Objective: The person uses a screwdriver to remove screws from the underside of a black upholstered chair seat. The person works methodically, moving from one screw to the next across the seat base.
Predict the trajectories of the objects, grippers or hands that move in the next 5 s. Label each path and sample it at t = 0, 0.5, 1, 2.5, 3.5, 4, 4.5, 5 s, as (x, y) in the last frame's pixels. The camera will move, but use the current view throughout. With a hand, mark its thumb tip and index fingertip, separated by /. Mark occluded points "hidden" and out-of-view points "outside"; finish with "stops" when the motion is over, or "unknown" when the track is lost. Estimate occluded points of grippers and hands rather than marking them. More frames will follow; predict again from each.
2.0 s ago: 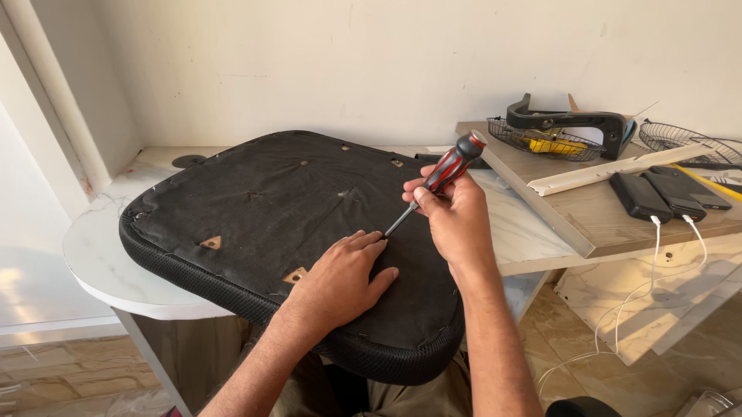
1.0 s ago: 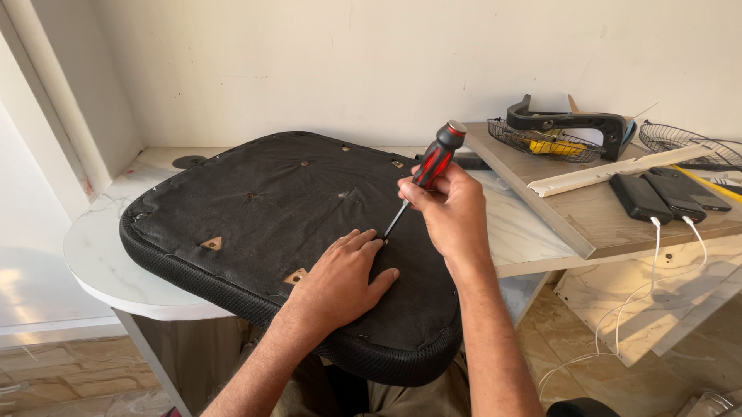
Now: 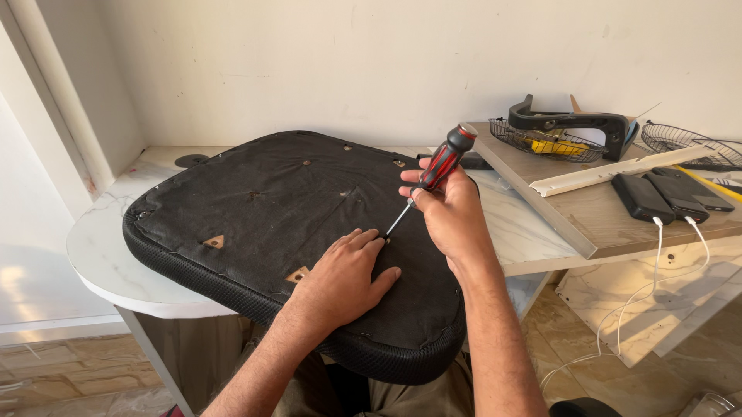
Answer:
right hand: (417, 187)/(419, 159) (409, 187)/(412, 172) (417, 184)/(428, 174) (419, 186)/(416, 165) (419, 183)/(426, 162) (408, 182)/(418, 171) (422, 185)/(433, 159) (408, 187)/(414, 170)

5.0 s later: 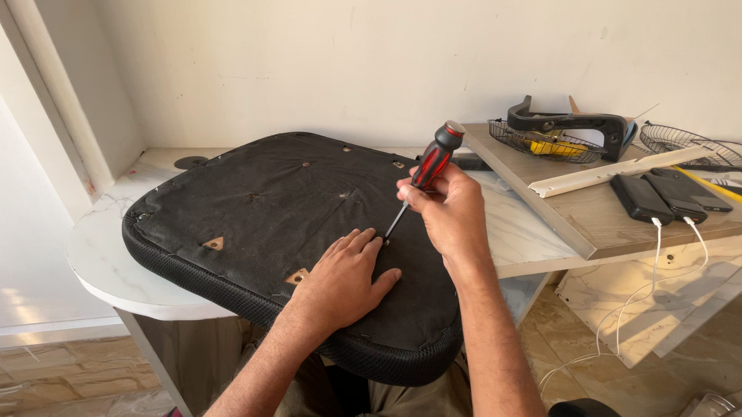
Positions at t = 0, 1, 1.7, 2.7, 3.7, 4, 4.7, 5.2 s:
red and black screwdriver: (424, 177) (424, 175) (433, 177) (439, 179) (442, 180) (434, 178) stops
right hand: (407, 188)/(413, 171) (409, 180)/(409, 159) (419, 183)/(424, 158) (418, 178)/(433, 163) (425, 182)/(437, 173) (415, 188)/(427, 175) (415, 185)/(426, 179) (416, 189)/(413, 166)

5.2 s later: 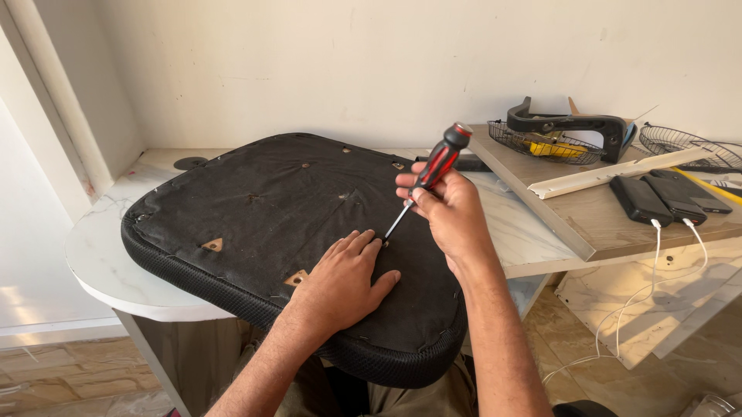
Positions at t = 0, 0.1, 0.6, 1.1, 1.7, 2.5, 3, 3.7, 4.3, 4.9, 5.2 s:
red and black screwdriver: (428, 178) (426, 177) (431, 179) (430, 179) (423, 175) (435, 179) (427, 179) (428, 178) (441, 187) (447, 189) (436, 187)
right hand: (415, 191)/(412, 168) (409, 188)/(418, 176) (415, 190)/(418, 163) (413, 190)/(424, 178) (405, 187)/(417, 173) (414, 185)/(426, 175) (412, 191)/(410, 169) (407, 190)/(413, 174) (423, 194)/(435, 169) (425, 193)/(440, 182) (410, 193)/(425, 185)

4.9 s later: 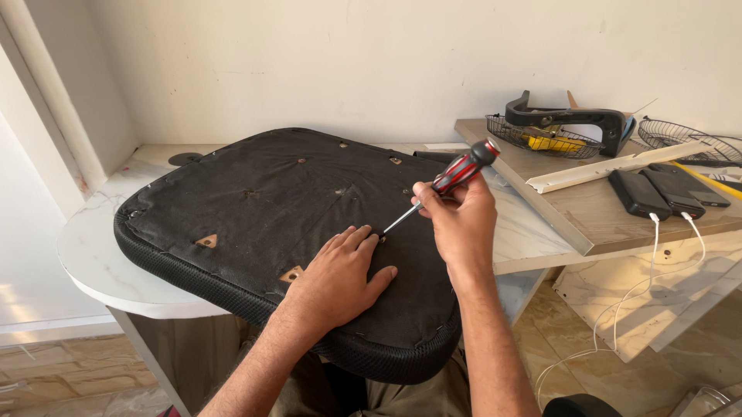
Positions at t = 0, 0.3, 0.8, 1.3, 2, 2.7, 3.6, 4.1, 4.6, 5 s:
red and black screwdriver: (444, 183) (433, 181) (440, 183) (433, 179) (508, 219) (484, 298) (473, 157) (454, 166) (438, 161) (453, 164)
black upholstered chair seat: (299, 235) (299, 235) (299, 235) (299, 235) (299, 235) (305, 251) (301, 257) stops
left hand: (392, 270)/(370, 235) (392, 270)/(370, 234) (393, 270)/(371, 236) (392, 270)/(370, 234) (391, 271)/(371, 236) (371, 273)/(345, 262) (409, 261)/(400, 228) (405, 264)/(398, 228) (404, 264)/(397, 228) (400, 268)/(402, 236)
right hand: (422, 187)/(438, 175) (407, 187)/(422, 179) (420, 184)/(438, 168) (412, 188)/(421, 173) (476, 222)/(493, 240) (443, 298)/(471, 301) (459, 160)/(468, 148) (441, 173)/(451, 163) (423, 171)/(437, 159) (440, 172)/(450, 164)

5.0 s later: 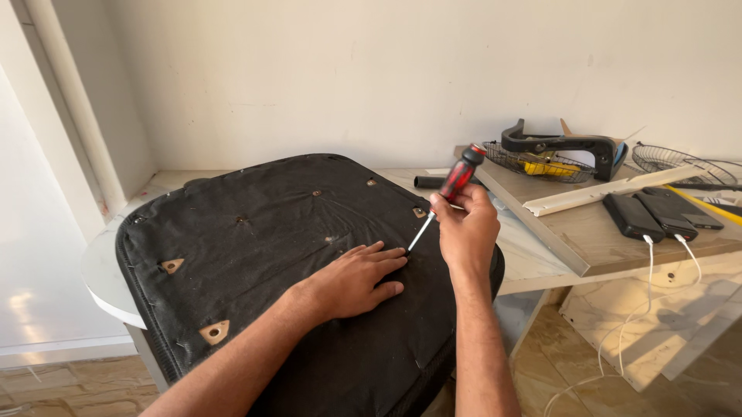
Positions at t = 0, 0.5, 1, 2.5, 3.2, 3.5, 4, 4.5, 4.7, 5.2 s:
red and black screwdriver: (450, 190) (457, 198) (453, 199) (450, 199) (450, 204) (445, 198) (457, 204) (447, 199) stops

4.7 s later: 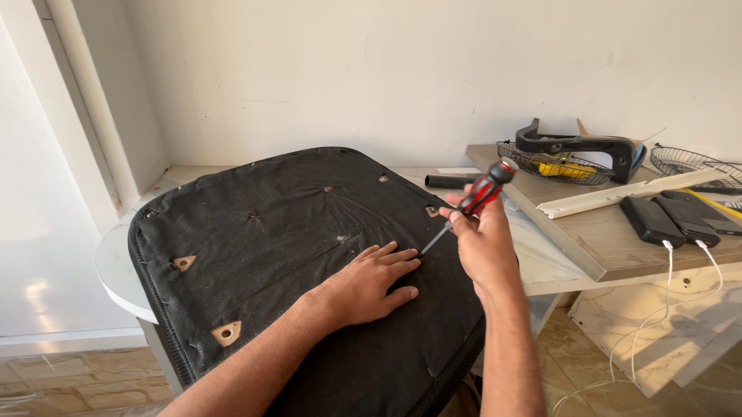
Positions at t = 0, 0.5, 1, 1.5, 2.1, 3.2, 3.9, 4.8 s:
right hand: (451, 211)/(459, 190) (452, 213)/(466, 197) (453, 214)/(465, 192) (451, 215)/(462, 203) (453, 215)/(462, 201) (447, 216)/(460, 207) (452, 215)/(466, 200) (447, 212)/(458, 203)

